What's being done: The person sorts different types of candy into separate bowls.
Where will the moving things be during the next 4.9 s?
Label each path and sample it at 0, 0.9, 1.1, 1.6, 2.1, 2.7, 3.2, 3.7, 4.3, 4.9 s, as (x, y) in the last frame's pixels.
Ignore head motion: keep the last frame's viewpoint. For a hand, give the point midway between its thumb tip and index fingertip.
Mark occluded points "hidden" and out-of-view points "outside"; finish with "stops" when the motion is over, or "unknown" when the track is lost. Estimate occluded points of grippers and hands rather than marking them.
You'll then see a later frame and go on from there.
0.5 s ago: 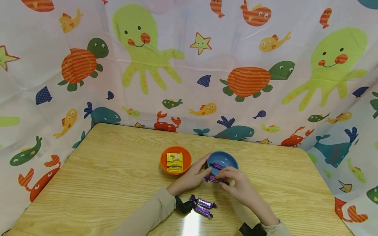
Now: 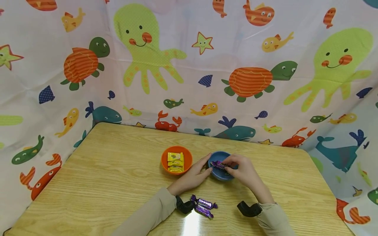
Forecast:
purple wrapped candy: (205, 203) (205, 203) (205, 203) (205, 203) (205, 203) (205, 203) (204, 202) (207, 198) (221, 169) (222, 164)
right hand: (224, 166) (223, 171) (223, 170) (223, 169) (220, 169) (207, 195) (206, 203) (210, 198) (224, 171) (224, 164)

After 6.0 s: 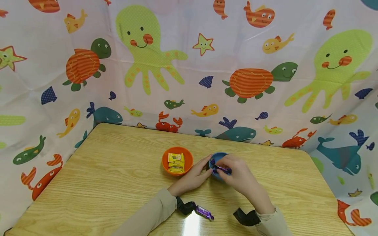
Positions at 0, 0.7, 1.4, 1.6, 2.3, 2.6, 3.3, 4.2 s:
purple wrapped candy: (204, 212) (204, 212) (204, 209) (205, 206) (221, 172) (223, 166) (220, 166) (223, 166)
right hand: (217, 169) (202, 201) (204, 211) (208, 207) (223, 175) (225, 167) (221, 170) (224, 165)

